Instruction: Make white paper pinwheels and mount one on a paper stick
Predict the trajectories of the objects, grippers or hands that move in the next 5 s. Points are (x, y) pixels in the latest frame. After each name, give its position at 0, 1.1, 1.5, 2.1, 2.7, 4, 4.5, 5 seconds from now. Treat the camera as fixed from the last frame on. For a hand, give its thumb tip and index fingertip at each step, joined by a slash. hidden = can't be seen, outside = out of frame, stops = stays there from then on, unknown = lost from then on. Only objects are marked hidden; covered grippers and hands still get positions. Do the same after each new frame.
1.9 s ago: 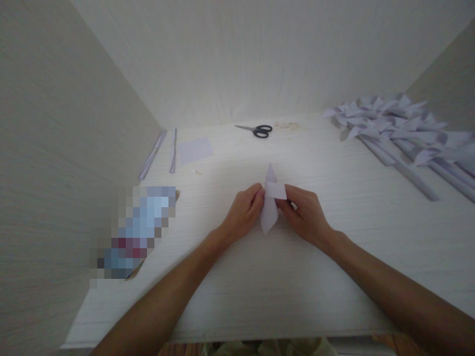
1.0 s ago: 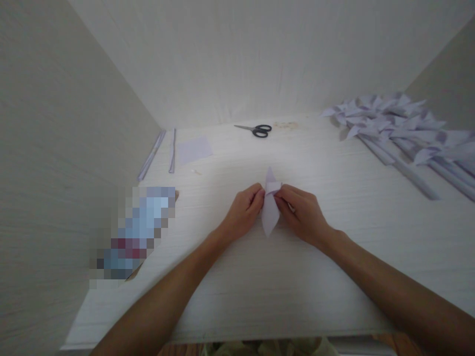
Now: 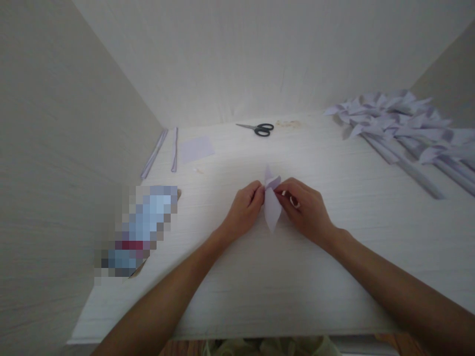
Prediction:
white paper pinwheel head: (272, 198) (274, 196) (263, 185) (270, 191) (270, 183) (271, 187) stops
left hand: (266, 187)/(261, 200) (268, 187)/(264, 200) (267, 185)/(263, 195) (269, 190)/(262, 206) (268, 190)/(265, 194) (271, 195)/(274, 196) (271, 193)/(268, 198) (268, 199)/(269, 202)
right hand: (278, 195)/(275, 198) (277, 193)/(275, 197) (278, 196)/(284, 176) (275, 203)/(285, 178) (291, 188)/(290, 183) (279, 192)/(280, 191) (277, 194)/(279, 195) (276, 193)/(276, 193)

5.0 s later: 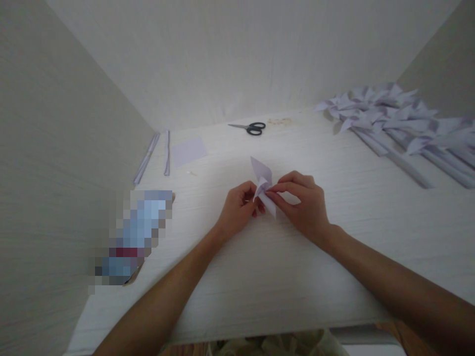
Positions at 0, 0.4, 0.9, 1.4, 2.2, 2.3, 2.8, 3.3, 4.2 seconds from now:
white paper pinwheel head: (263, 186) (262, 185) (264, 189) (259, 184) (261, 190) (267, 192) (264, 193) (270, 196) (277, 188)
left hand: (262, 198)/(262, 201) (262, 195)/(263, 198) (263, 197)/(270, 199) (260, 188)/(260, 192) (254, 196)/(259, 200) (256, 196)/(263, 201) (253, 195)/(258, 200) (264, 198)/(265, 197) (250, 183)/(251, 188)
right hand: (269, 191)/(269, 192) (272, 188)/(271, 189) (272, 190)/(272, 195) (275, 182)/(279, 163) (280, 186)/(266, 180) (277, 193)/(264, 184) (294, 186)/(270, 182) (272, 200)/(271, 185) (276, 192)/(274, 180)

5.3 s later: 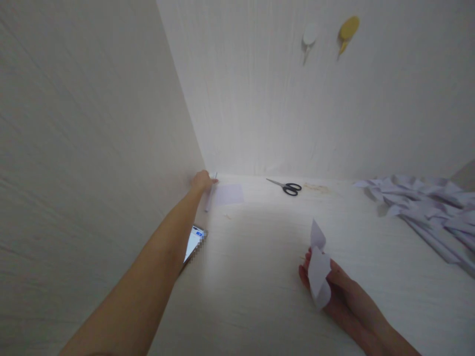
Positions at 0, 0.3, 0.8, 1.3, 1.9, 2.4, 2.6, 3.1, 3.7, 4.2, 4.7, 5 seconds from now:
white paper pinwheel head: (319, 267) (319, 266) (328, 261) (345, 258) (340, 257) (330, 257) (328, 257) (325, 255) (320, 255) stops
rolled white paper stick: (211, 192) (210, 191) (238, 192) (293, 322) (293, 338) (287, 336) (286, 336) (285, 336) (284, 340) stops
right hand: (324, 265)/(314, 252) (324, 263)/(312, 252) (333, 261)/(330, 250) (339, 253)/(343, 245) (334, 256)/(333, 245) (323, 253)/(328, 248) (324, 252)/(326, 248) (322, 254)/(324, 248) (320, 256)/(320, 250) stops

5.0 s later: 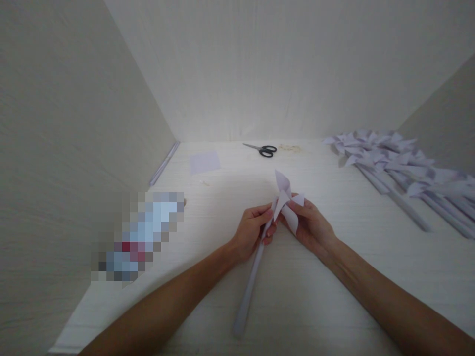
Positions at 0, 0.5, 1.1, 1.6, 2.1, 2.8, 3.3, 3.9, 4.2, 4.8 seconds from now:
white paper pinwheel head: (285, 200) (280, 194) (245, 177) (251, 163) (234, 156) (253, 145) (254, 144) (254, 142) (255, 141) (252, 133)
rolled white paper stick: (256, 265) (256, 258) (268, 232) (267, 219) (254, 207) (263, 202) (263, 202) (264, 202) (264, 202) (262, 192)
left hand: (279, 210)/(281, 216) (273, 204)/(276, 210) (254, 189)/(255, 189) (264, 196)/(264, 183) (250, 187)/(250, 173) (269, 211)/(271, 187) (270, 213)/(271, 187) stops
right hand: (286, 201)/(289, 197) (296, 194)/(286, 190) (260, 234)/(273, 231) (262, 230)/(275, 228) (262, 235)/(273, 239) (263, 227)/(271, 236) (264, 228)/(271, 237) stops

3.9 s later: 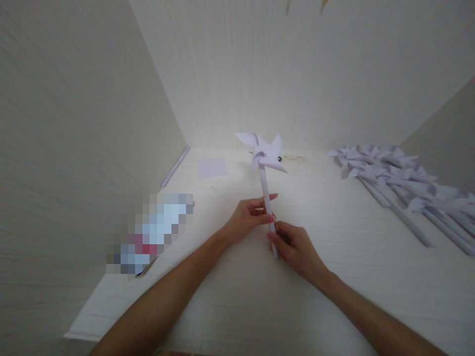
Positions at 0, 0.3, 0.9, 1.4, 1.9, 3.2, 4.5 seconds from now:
white paper pinwheel head: (262, 152) (262, 151) (260, 144) (265, 143) (262, 143) (255, 140) (257, 140)
rolled white paper stick: (269, 209) (268, 209) (267, 198) (267, 196) (267, 197) (264, 192) (264, 192)

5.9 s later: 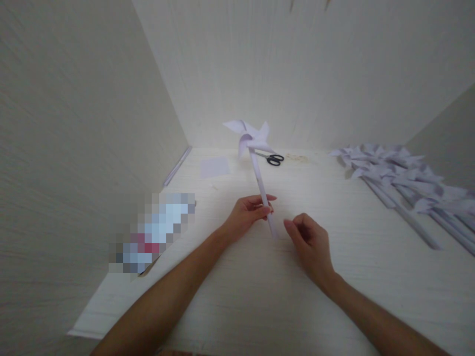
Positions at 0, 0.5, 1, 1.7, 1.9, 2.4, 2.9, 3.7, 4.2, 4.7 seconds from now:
white paper pinwheel head: (251, 138) (263, 143) (264, 152) (270, 173) (270, 174) (275, 174) (277, 177) (293, 185) (288, 185) (288, 179)
rolled white paper stick: (262, 190) (268, 192) (270, 198) (270, 233) (271, 235) (270, 235) (270, 238) (264, 240) stops
left hand: (273, 209)/(276, 199) (277, 216)/(279, 210) (280, 223)/(281, 217) (276, 213)/(277, 213) (277, 214)/(277, 214) (278, 217)/(277, 218) (279, 219)/(278, 220) (279, 226)/(279, 227) (279, 223)/(279, 222) (279, 223)/(278, 221)
right hand: (285, 221)/(293, 235) (269, 233)/(276, 247) (272, 230)/(283, 244) (294, 220)/(300, 205) (287, 223)/(299, 195) (291, 225)/(297, 211) (284, 232)/(286, 218) (308, 215)/(318, 191) (304, 222)/(299, 205) (303, 222)/(306, 214)

